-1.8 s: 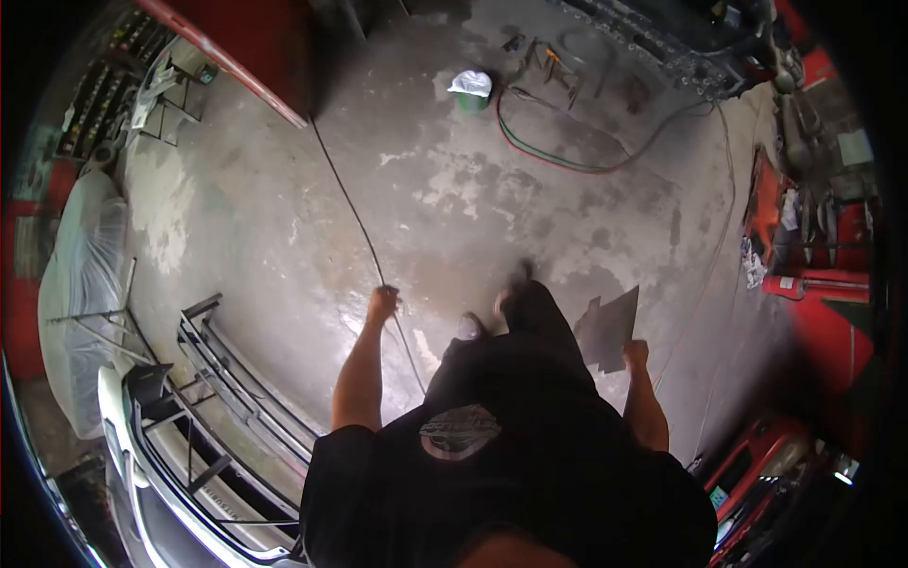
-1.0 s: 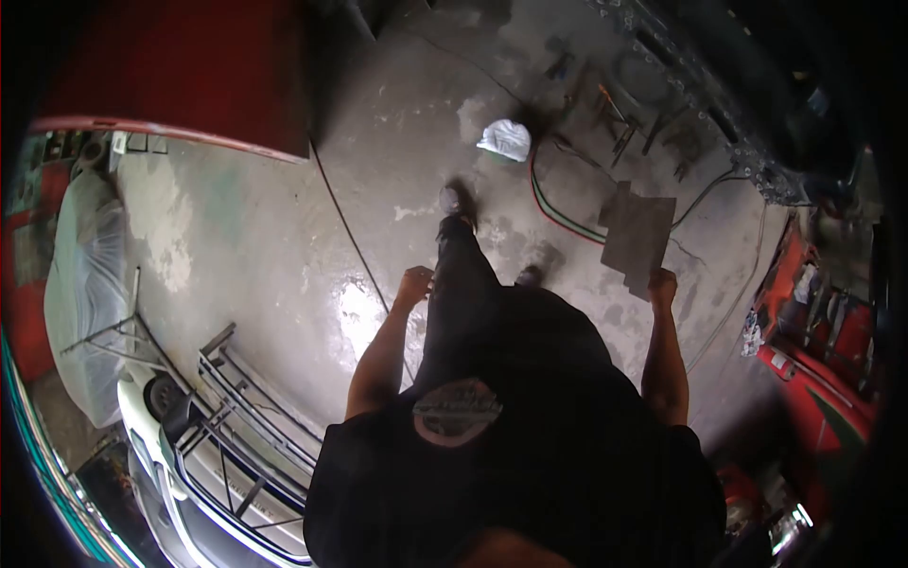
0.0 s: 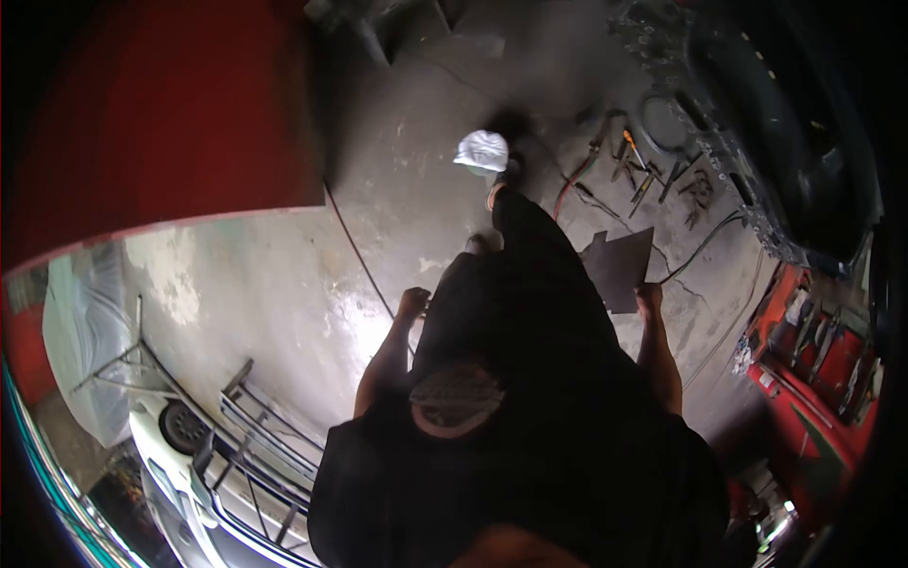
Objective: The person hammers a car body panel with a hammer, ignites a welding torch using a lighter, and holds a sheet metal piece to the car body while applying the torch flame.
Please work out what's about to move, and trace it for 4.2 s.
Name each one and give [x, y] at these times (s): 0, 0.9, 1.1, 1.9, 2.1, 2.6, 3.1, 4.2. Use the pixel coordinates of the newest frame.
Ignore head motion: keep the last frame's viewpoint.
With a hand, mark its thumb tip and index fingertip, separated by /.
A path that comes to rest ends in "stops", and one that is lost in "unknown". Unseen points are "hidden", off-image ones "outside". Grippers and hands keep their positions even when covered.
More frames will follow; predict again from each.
notched sheet metal piece: [617, 268] [536, 80] stops
left hand: [427, 291]/[430, 292] [465, 120]/[467, 126] [459, 109]/[464, 114] [462, 6]/[465, 11] [455, 6]/[458, 12] [473, 32]/[486, 40] [508, 31]/[504, 35] [516, 44]/[518, 39]
right hand: [634, 286]/[638, 292] [578, 117]/[573, 119] [573, 123]/[569, 123] [523, 77]/[525, 82] [513, 65]/[516, 69] [519, 110]/[516, 107] [563, 92]/[558, 81] [575, 83]/[575, 73]

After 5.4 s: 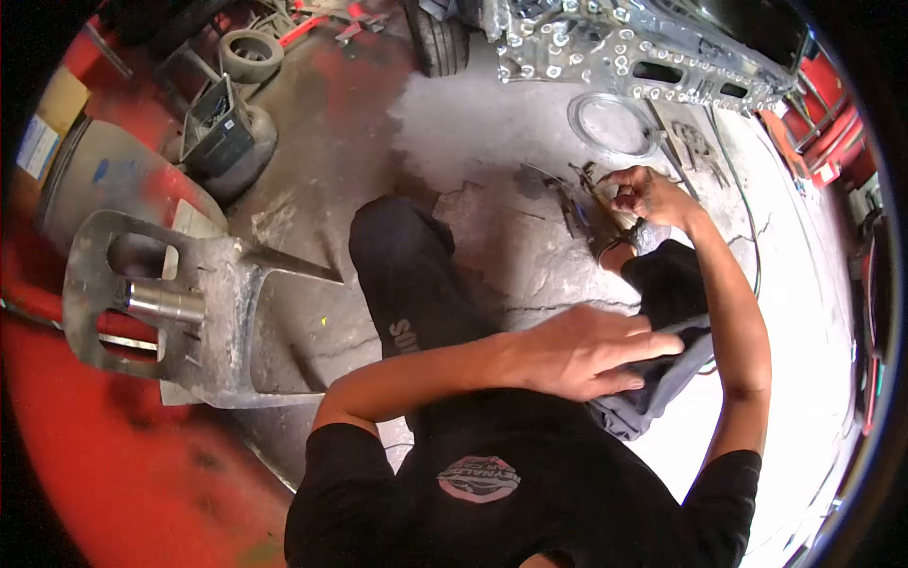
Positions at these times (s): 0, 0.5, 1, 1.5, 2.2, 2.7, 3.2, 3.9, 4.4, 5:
ball-peen hammer: [570, 210] [570, 210] [570, 210] [570, 210] [570, 210] [570, 210] [570, 210] [542, 190] [518, 143] [539, 68]
left hand: [641, 383]/[672, 351] [724, 324]/[775, 355] [527, 230]/[536, 215] [519, 294]/[516, 289] [520, 267]/[519, 262] [510, 222]/[523, 205] [507, 220]/[518, 206] [515, 252]/[521, 242] [516, 267]/[520, 260] [510, 250]/[515, 243]
right hand: [619, 204]/[603, 185] [607, 205]/[595, 189] [599, 194]/[589, 185] [514, 212]/[503, 203] [557, 212]/[554, 210] [624, 233]/[627, 230] [603, 213]/[606, 207] [551, 204]/[552, 209] [542, 159]/[550, 154] [558, 79]/[570, 77]

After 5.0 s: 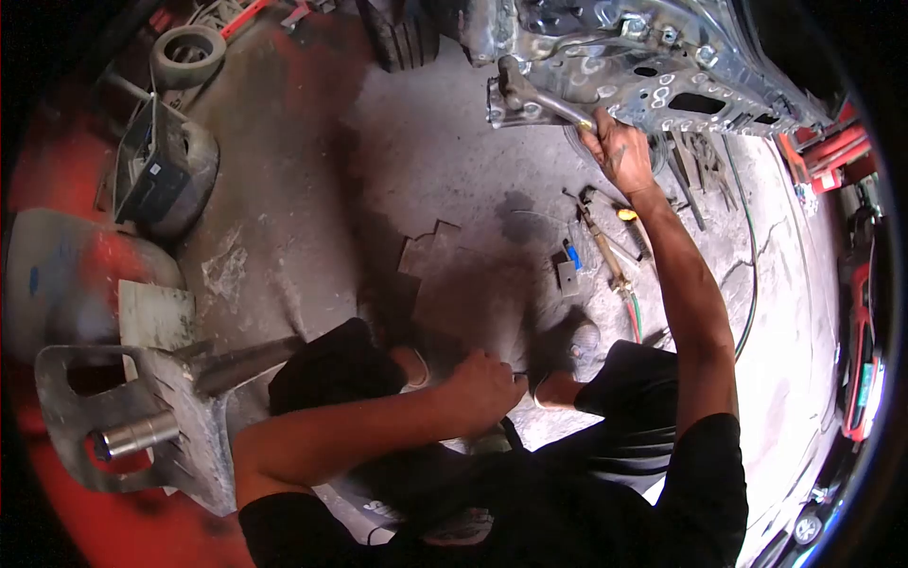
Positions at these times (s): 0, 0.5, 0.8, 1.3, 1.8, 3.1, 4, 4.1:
ball-peen hammer: [552, 106] [553, 106] [542, 135] [554, 114] [531, 124] [504, 136] hidden hidden
left hand: [498, 402]/[504, 388] [496, 400]/[505, 380] [500, 401]/[507, 381] [500, 403]/[508, 387] [506, 399]/[510, 385] [488, 390]/[500, 357] [494, 377]/[500, 350] [496, 377]/[506, 348]
right hand: [580, 129]/[597, 125] [578, 131]/[596, 126] [575, 148]/[592, 143] [580, 143]/[598, 138] [566, 137]/[584, 129] [493, 138]/[495, 144] [466, 124]/[470, 107] [464, 126]/[464, 109]

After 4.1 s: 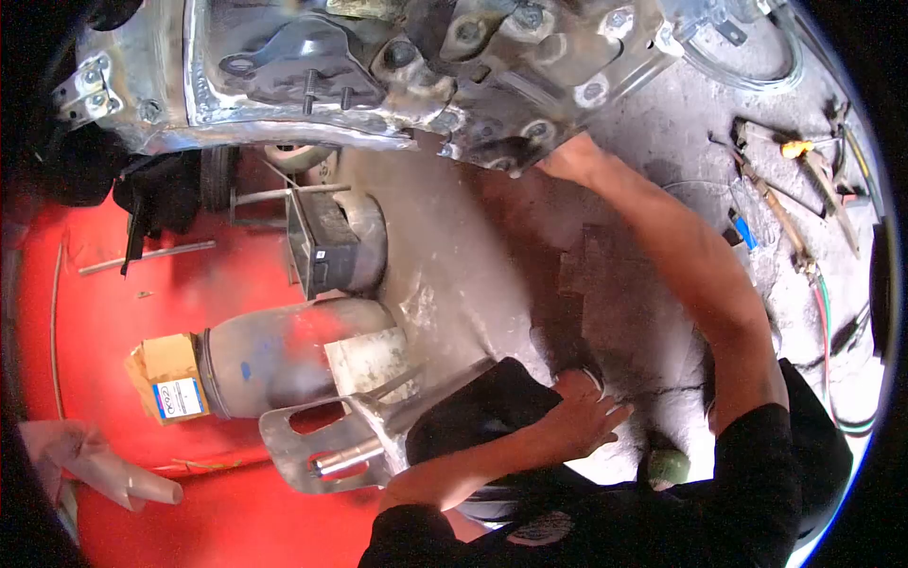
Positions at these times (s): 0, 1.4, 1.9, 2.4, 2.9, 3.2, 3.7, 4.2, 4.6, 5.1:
ball-peen hammer: hidden hidden [620, 248] [574, 111] [573, 112] [553, 109] [578, 186] [570, 168] [594, 152] [581, 143]
left hand: [612, 437]/[628, 404] [616, 443]/[634, 410] [612, 476]/[637, 452] [602, 486]/[612, 472] [598, 500]/[605, 486] [593, 502]/[600, 489] [584, 508]/[596, 491] [583, 505]/[589, 493] [584, 507]/[598, 492] [586, 503]/[595, 488]
right hand: [523, 145]/[513, 123] [526, 152]/[531, 137] [639, 280]/[649, 279] [593, 170]/[623, 152] [592, 166]/[626, 146] [576, 147]/[614, 130] [600, 213]/[622, 193] [591, 199]/[607, 173] [626, 193]/[663, 176] [616, 167]/[625, 142]

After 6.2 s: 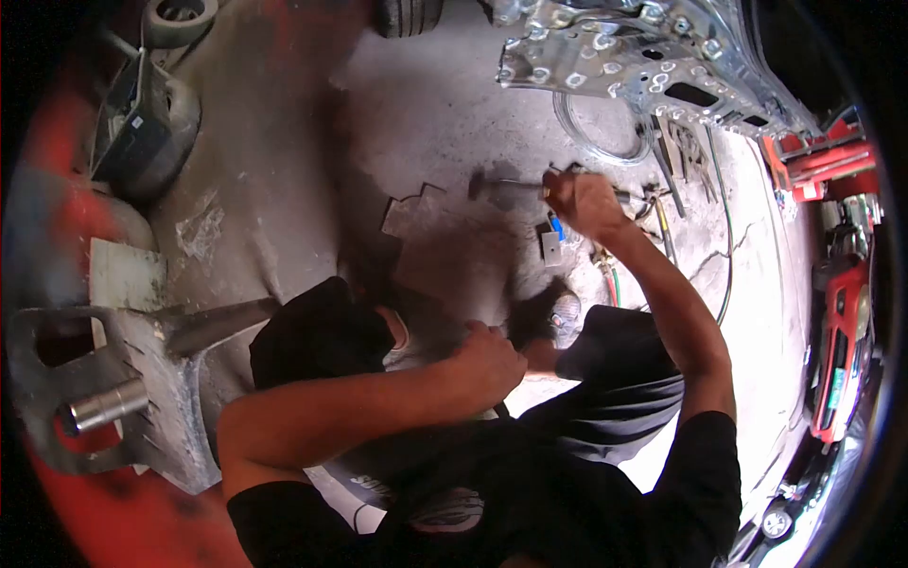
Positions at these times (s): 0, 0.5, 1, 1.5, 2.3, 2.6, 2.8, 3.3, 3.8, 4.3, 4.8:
ball-peen hammer: [514, 187] [608, 250] [631, 244] [622, 242] [548, 238] [544, 255] stops
blue lighter: [556, 227] [556, 227] [556, 227] [556, 227] [556, 227] [556, 227] [556, 227] [549, 224] [527, 224] [510, 309] [515, 295]
brass welding torch with hoses: [600, 256] [600, 256] [600, 256] [600, 256] [600, 256] [600, 256] [600, 256] [600, 256] [600, 256] [600, 256] [611, 218]
left hand: [499, 376]/[501, 363] [486, 387]/[488, 375] [483, 383]/[491, 371] [492, 386]/[496, 377] [482, 383]/[482, 372] [473, 377]/[475, 367] [467, 374]/[467, 361] [472, 373]/[472, 351] [496, 311]/[494, 267] [510, 315]/[520, 284] [516, 301]/[522, 279]
right hand: [552, 193]/[555, 187] [619, 244]/[614, 240] [619, 238]/[611, 229] [617, 238]/[609, 238] [545, 260]/[544, 261] [543, 300]/[539, 298] [581, 258]/[573, 251] [548, 221]/[549, 221] [528, 218]/[532, 207] [583, 236]/[585, 222] [587, 259]/[596, 255]

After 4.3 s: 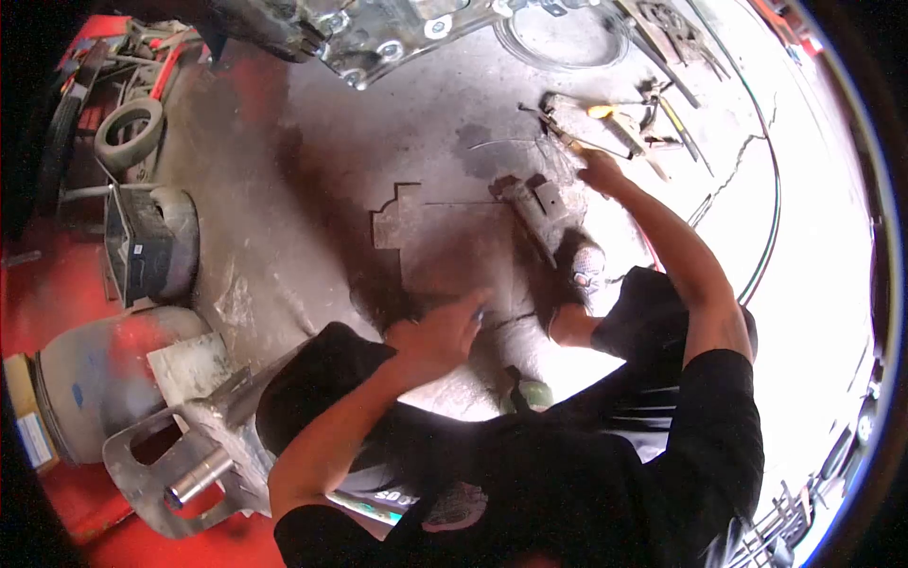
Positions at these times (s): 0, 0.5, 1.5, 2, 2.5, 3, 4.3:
blue lighter: [480, 315] [471, 301] [272, 419] [432, 367] hidden hidden [174, 313]
brass welding torch with hoses: [573, 145] [585, 166] [337, 429] [417, 339] [430, 315] [417, 342] [310, 348]
left hand: [478, 323]/[483, 284] [473, 311]/[476, 283] [281, 368]/[311, 354] [453, 331]/[462, 319] [471, 324]/[469, 325] [303, 265]/[322, 243] [162, 257]/[191, 261]
right hand: [576, 177]/[575, 159] [596, 198]/[607, 188] [464, 381]/[372, 364] [487, 369]/[446, 302] [497, 364]/[473, 287] [546, 373]/[514, 282] [539, 404]/[490, 301]

